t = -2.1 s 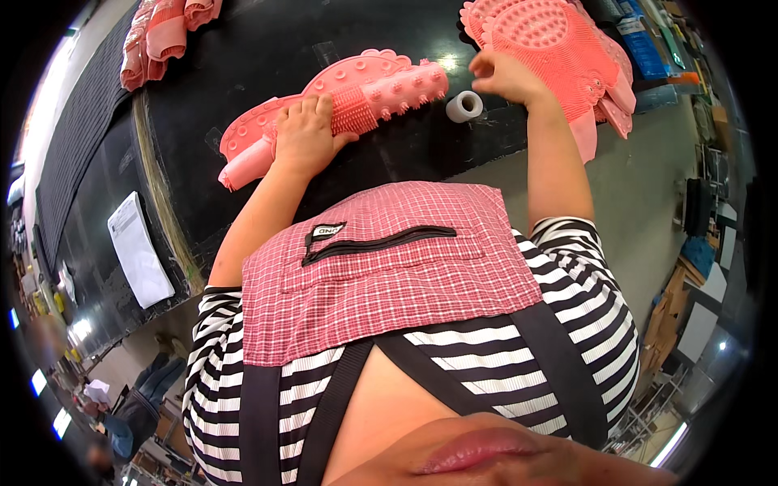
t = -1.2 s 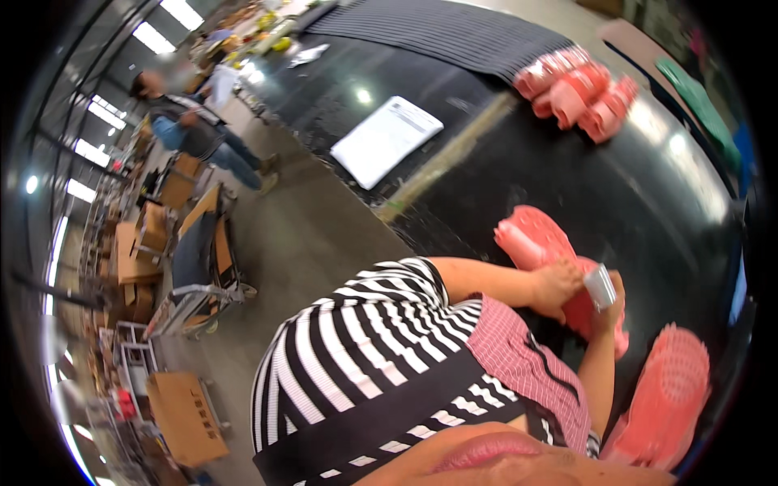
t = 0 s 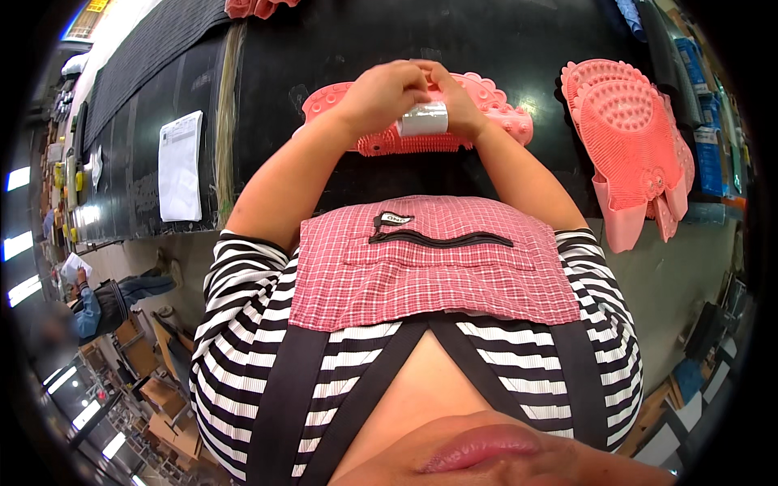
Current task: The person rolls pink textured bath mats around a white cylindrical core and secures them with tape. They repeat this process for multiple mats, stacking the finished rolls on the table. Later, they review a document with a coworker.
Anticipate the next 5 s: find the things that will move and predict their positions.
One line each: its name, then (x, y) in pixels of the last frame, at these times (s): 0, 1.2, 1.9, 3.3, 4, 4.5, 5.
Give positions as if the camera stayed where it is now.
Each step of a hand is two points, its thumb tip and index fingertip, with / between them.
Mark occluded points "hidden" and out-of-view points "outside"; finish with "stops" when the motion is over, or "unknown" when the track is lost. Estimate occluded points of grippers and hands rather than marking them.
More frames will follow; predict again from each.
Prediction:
white roll of clear wrapping tape: (423, 119) (410, 88) (404, 27) (406, 43) (407, 61) (392, 79) (375, 29)
pink textured bath mat: (413, 125) (409, 118) (400, 59) (415, 88) (403, 28) (404, 92) (395, 71)
left hand: (422, 99)/(421, 92) (392, 151)/(387, 95) (378, 34)/(373, 22) (375, 65)/(370, 52) (379, 39)/(374, 21) (369, 94)/(365, 74) (381, 101)/(370, 58)
right hand: (409, 106)/(413, 69) (404, 85)/(397, 81) (401, 29)/(396, 25) (406, 49)/(401, 47) (401, 60)/(394, 43) (386, 80)/(383, 75) (372, 25)/(369, 28)

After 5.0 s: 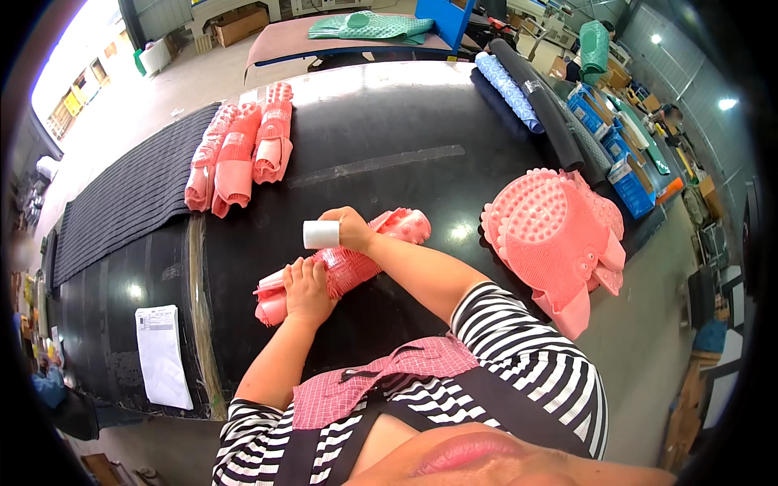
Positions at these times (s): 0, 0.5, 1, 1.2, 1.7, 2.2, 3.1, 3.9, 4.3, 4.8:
white roll of clear wrapping tape: (321, 234) (338, 267) (393, 310) (386, 288) (400, 293) (468, 284) (516, 298) (636, 193) (587, 164) (503, 166)
pink textured bath mat: (343, 267) (341, 238) (338, 237) (344, 256) (237, 120) (248, 130) stops
pink textured bath mat: (550, 238) (550, 238) (550, 238) (550, 238) (550, 238) (550, 238) (550, 238) (596, 171) (486, 188) (384, 230)
left hand: (336, 297)/(320, 261) (316, 260)/(308, 241) (315, 259)/(304, 237) (329, 276)/(315, 256) (257, 151)/(239, 130) (285, 207)/(284, 184) (369, 353)/(374, 336) (395, 350)/(399, 333) (392, 319)/(347, 258) (260, 335)/(301, 300)
right hand: (317, 230)/(315, 232) (333, 265)/(325, 257) (385, 305)/(374, 306) (380, 281)/(366, 275) (396, 283)/(382, 282) (474, 271)/(462, 270) (526, 296)/(522, 288) (640, 187)/(630, 179) (583, 156)/(565, 133) (451, 148)/(404, 129)

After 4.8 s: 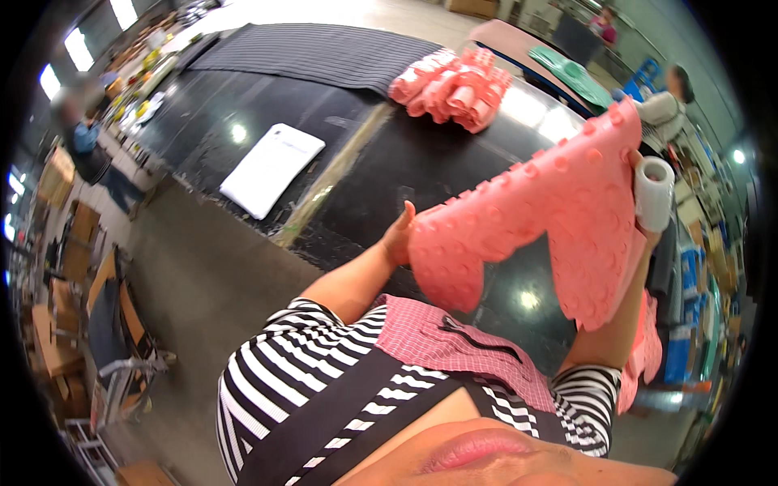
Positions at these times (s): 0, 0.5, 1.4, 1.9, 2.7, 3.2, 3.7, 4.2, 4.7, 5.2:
white roll of clear wrapping tape: (654, 194) (643, 195) (487, 325) (552, 334) (559, 333) stops
pink textured bath mat: (547, 207) (520, 195) (494, 220) (486, 227) (505, 193) (483, 245) (487, 241) stops
left hand: (413, 199)/(459, 204) (411, 192)/(395, 159) (474, 258)/(491, 231) (433, 279)/(447, 255) (446, 179)/(460, 175) (411, 280)/(422, 279) (427, 272)/(423, 267) (433, 259)/(435, 255) (420, 276)/(434, 255) (440, 240)/(439, 235)
right hand: (635, 171)/(617, 146) (644, 189)/(631, 165) (483, 319)/(476, 304) (558, 336)/(562, 337) (534, 252)/(534, 248) (480, 323)/(482, 316) (488, 297)/(494, 293) (484, 304)/(485, 294) (477, 299)/(486, 289) (491, 274)/(494, 265)

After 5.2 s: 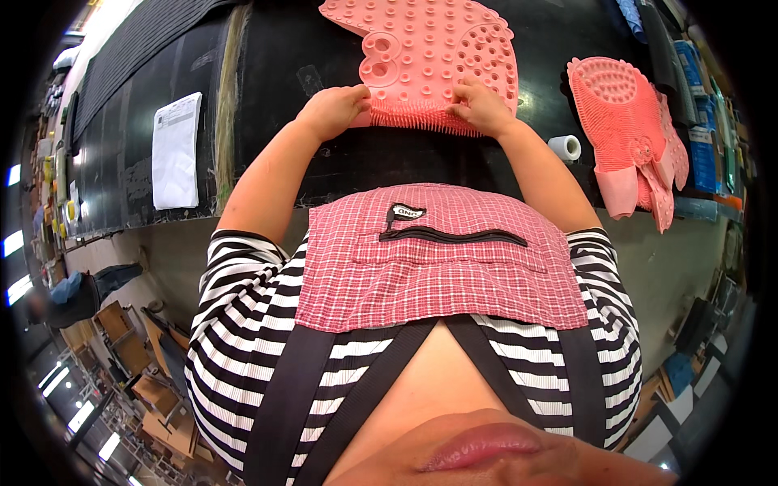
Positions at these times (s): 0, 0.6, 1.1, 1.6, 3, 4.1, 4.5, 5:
white roll of clear wrapping tape: (564, 148) (564, 148) (564, 148) (564, 148) (564, 148) (564, 148) (567, 119) (432, 111)
pink textured bath mat: (425, 69) (424, 69) (425, 59) (423, 52) (428, 22) (433, 122) (428, 122) (426, 123)
left hand: (367, 104)/(364, 98) (368, 82)/(365, 76) (389, 103)/(374, 71) (400, 63)/(377, 57) (415, 42)/(423, 12) (403, 147)/(414, 106) (413, 150)/(415, 108) (433, 133)/(417, 69)
right hand: (451, 109)/(450, 97) (446, 112)/(452, 99) (439, 96)/(453, 95) (436, 82)/(453, 68) (431, 36)/(444, 8) (558, 111)/(559, 94) (566, 115)/(561, 109) (427, 102)/(427, 101)

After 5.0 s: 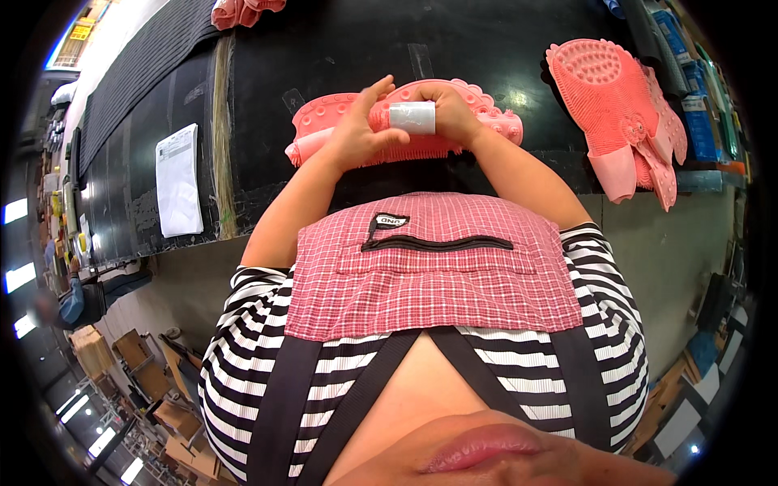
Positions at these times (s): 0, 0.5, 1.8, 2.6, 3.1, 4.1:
white roll of clear wrapping tape: (412, 118) (417, 177) (383, 51) (389, 2) (411, 140) (388, 32)
pink textured bath mat: (407, 131) (402, 131) (386, 65) (385, 23) (399, 104) (382, 11)
left hand: (413, 139)/(391, 79) (398, 97)/(389, 95) (367, 50)/(356, 35) (371, 35)/(369, 14) (373, 116)/(374, 100) (371, 25)/(363, 10)
right hand: (408, 110)/(407, 110) (402, 161)/(416, 88) (379, 56)/(377, 41) (387, 5)/outside (401, 140)/(395, 113) (387, 33)/(377, 18)

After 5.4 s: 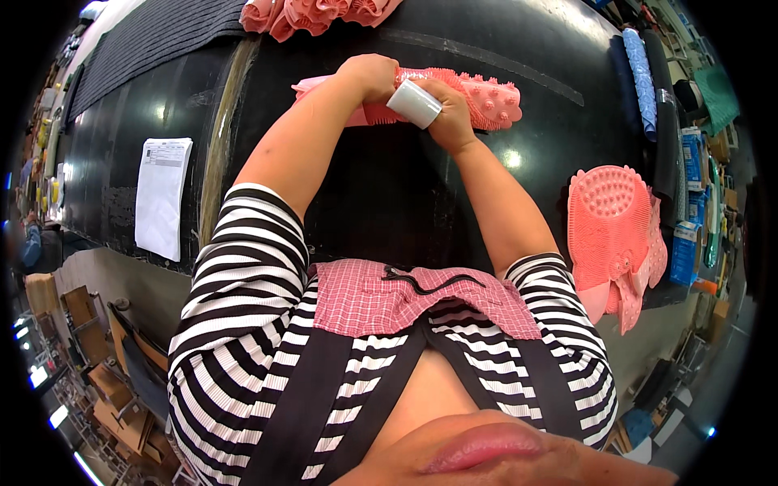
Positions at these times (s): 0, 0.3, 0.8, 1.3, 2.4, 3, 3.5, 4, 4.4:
white roll of clear wrapping tape: (415, 103) (454, 196) (463, 239) (459, 232) (440, 229) (537, 268) stops
pink textured bath mat: (411, 95) (409, 88) (408, 132) (398, 114) outside outside stops
left hand: (397, 94)/(389, 81) (406, 101)/(382, 79) (383, 112)/(350, 84) (356, 167)/(358, 117) (289, 40)/(293, 19) (389, 253)/(406, 235) (396, 272)/(413, 253) stops
right hand: (412, 103)/(404, 97) (446, 189)/(437, 187) (459, 227)/(444, 224) (458, 219)/(446, 215) (435, 225)/(433, 219) (540, 268)/(541, 265) (558, 195)/(575, 193) (549, 193)/(556, 192) (593, 203)/(592, 197)

